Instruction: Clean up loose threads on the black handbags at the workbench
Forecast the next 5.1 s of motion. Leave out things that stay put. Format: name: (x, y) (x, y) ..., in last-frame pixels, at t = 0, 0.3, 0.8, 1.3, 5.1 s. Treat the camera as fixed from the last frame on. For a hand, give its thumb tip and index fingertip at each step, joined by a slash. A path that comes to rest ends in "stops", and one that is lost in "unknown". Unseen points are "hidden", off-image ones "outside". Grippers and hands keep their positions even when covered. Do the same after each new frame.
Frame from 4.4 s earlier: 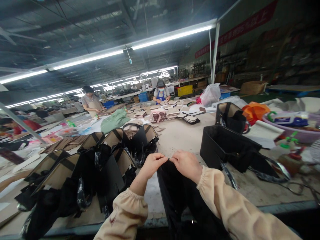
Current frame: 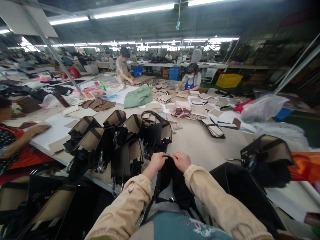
black handbag: (171, 183) (170, 182) (171, 183) (171, 183) (183, 157)
left hand: (167, 158)/(168, 157) (165, 157)/(167, 155) (166, 156)/(166, 157) (165, 154)/(164, 159) (162, 170)/(167, 175)
right hand: (171, 155)/(172, 161) (170, 156)/(172, 161) (176, 154)/(173, 158) (171, 156)/(169, 159) (199, 177)/(193, 171)

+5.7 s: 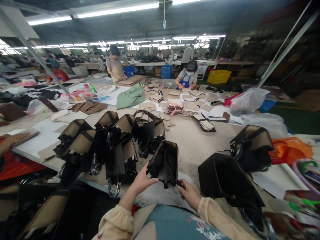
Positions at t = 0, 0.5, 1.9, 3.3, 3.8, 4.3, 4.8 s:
black handbag: (164, 165) (175, 172) (176, 169) (176, 167) (176, 166) (177, 166) (174, 170)
left hand: (156, 176)/(149, 162) (155, 174)/(157, 164) (157, 172)/(159, 167) (155, 172)/(158, 168) (156, 171)/(158, 166) stops

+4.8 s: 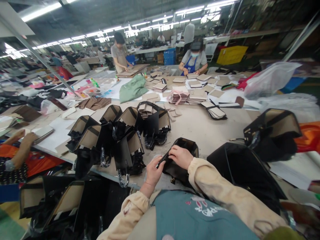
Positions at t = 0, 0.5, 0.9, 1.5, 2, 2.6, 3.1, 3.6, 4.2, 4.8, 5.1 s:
left hand: (163, 162)/(163, 158) (163, 161)/(164, 156) (163, 160)/(164, 156) (165, 159)/(166, 155) (163, 156)/(164, 156) (163, 156)/(164, 157) (164, 156)/(163, 157) (165, 156)/(164, 157) (167, 156)/(166, 154) (167, 154)/(167, 156) (167, 153)/(167, 154)
right hand: (170, 156)/(170, 156) (168, 153)/(170, 154) (168, 153)/(170, 154) (168, 152)/(170, 153) (172, 152)/(172, 149) (171, 148)/(172, 148) (172, 148)/(173, 149) (172, 148)/(173, 148) (173, 147)/(173, 148) (173, 147)/(174, 148) (173, 148)/(175, 145)

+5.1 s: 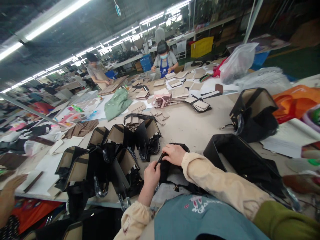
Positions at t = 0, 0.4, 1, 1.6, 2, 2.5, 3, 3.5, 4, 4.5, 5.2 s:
left hand: (159, 164)/(160, 165) (159, 163)/(161, 164) (159, 163)/(160, 167) (159, 163)/(160, 168) (158, 163)/(159, 168) (159, 163)/(160, 168) (160, 163)/(160, 168) (160, 163)/(161, 167) (161, 164)/(161, 164) (162, 157)/(161, 161) (162, 158)/(162, 162)
right hand: (163, 157)/(164, 154) (168, 155)/(168, 149) (168, 154)/(168, 153) (168, 154)/(168, 155) (168, 158)/(167, 157) (165, 152)/(167, 153) (165, 152)/(168, 153) (164, 152)/(167, 152) (165, 152)/(167, 152) (165, 154)/(168, 152) (167, 149)/(170, 150)

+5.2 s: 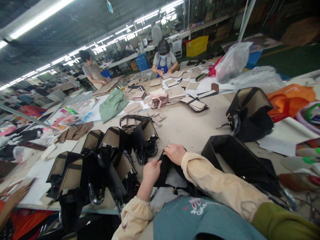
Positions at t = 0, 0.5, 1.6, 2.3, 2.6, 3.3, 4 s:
black handbag: (173, 171) (173, 171) (174, 171) (174, 171) (173, 171) (174, 170) (175, 179)
left hand: (160, 161)/(159, 166) (160, 162)/(159, 167) (163, 155)/(162, 160) (164, 156)/(164, 160) (165, 156)/(164, 159) (165, 150)/(164, 155) (163, 158)/(160, 162)
right hand: (164, 153)/(167, 153) (164, 153)/(166, 151) (169, 150)/(168, 147) (168, 149)/(168, 147) (168, 149)/(169, 149) (178, 165)/(177, 147) (199, 189)/(193, 166)

